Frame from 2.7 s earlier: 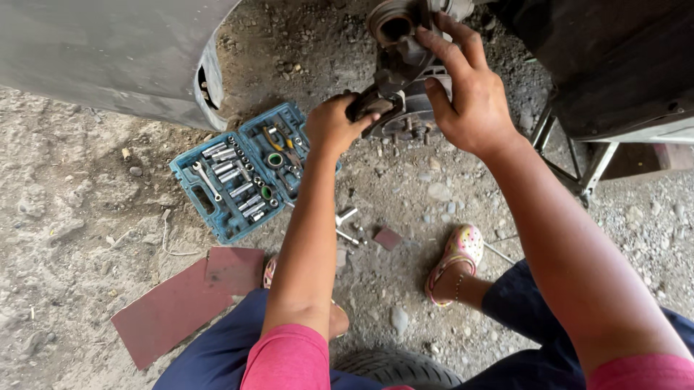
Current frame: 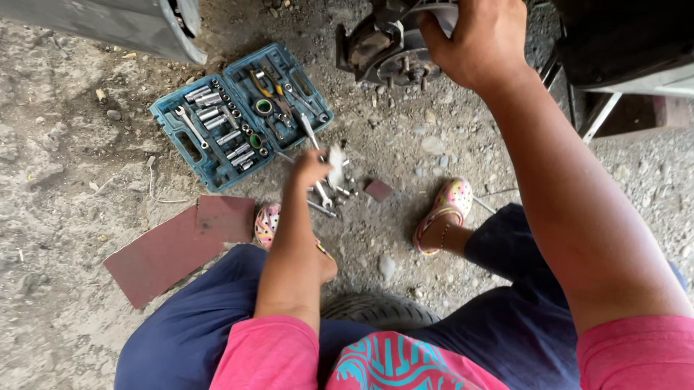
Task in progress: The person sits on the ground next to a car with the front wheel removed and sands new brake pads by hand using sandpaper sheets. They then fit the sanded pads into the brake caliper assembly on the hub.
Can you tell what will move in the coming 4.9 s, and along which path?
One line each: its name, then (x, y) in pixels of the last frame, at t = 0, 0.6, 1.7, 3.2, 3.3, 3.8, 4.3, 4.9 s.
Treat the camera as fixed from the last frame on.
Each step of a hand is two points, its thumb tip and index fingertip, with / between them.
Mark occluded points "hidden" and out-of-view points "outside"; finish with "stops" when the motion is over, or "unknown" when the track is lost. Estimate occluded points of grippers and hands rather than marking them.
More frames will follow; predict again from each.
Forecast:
dark gray brake pad: (335, 166) (320, 82) outside outside outside hidden hidden hidden
metal brake caliper with round piston: (410, 7) outside outside hidden outside outside hidden hidden
left hand: (335, 165)/(326, 150) (314, 64)/(333, 65) outside outside outside (401, 21)/(396, 20) (405, 29)/(393, 33) (424, 30)/(408, 42)

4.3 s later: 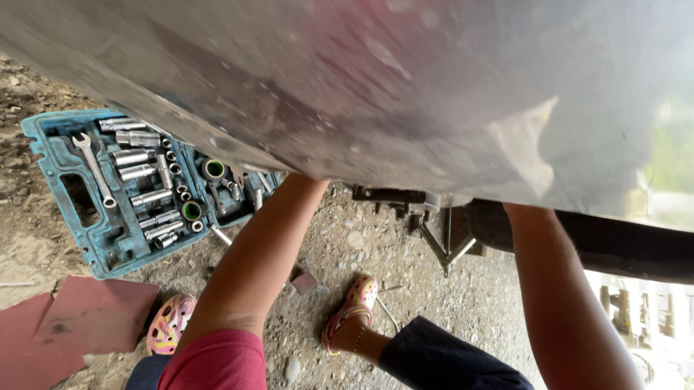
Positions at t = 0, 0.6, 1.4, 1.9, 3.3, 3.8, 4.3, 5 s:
metal brake caliper with round piston: hidden hidden hidden (468, 132) (433, 101) (430, 96) (422, 101) (423, 97)
left hand: (372, 142)/(357, 136) (387, 150)/(367, 149) (419, 147)/(401, 158) (411, 174)/(420, 126) (380, 187)/(364, 131) (375, 182)/(361, 125) (350, 164)/(354, 133) (354, 165)/(357, 125)
right hand: (499, 133)/(495, 118) (513, 137)/(509, 123) (516, 107)/(516, 101) (505, 99)/(511, 93) (445, 82)/(478, 60) (438, 84)/(474, 58) (433, 83)/(469, 58) (432, 81)/(468, 57)

